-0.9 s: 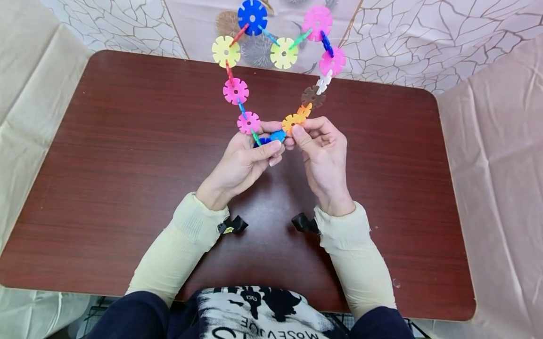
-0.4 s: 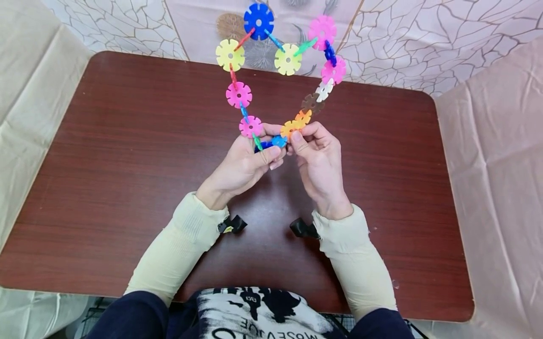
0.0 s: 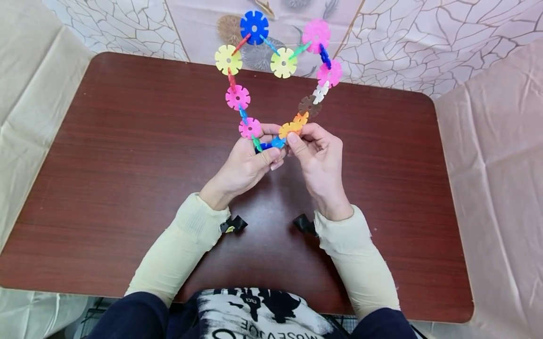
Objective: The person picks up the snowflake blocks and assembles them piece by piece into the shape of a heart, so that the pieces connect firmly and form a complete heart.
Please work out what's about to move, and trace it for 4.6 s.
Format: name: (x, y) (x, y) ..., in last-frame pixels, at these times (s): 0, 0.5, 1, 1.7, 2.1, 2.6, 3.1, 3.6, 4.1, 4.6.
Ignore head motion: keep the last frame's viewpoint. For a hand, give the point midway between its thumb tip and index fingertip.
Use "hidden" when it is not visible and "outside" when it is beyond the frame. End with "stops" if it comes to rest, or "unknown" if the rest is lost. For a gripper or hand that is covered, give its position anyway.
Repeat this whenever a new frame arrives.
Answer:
heart of colorful snowflake blocks: (279, 82) (284, 87) (285, 87) (293, 81) (291, 81) (293, 85) (283, 96) (281, 103) (287, 111) hidden
left hand: (288, 143) (287, 145) (288, 149) (292, 145) (290, 143) (267, 120) (265, 123) (264, 125) (269, 131) unknown
right hand: (292, 135) (296, 141) (295, 144) (299, 141) (297, 141) (306, 137) (301, 143) (316, 128) (319, 125) unknown

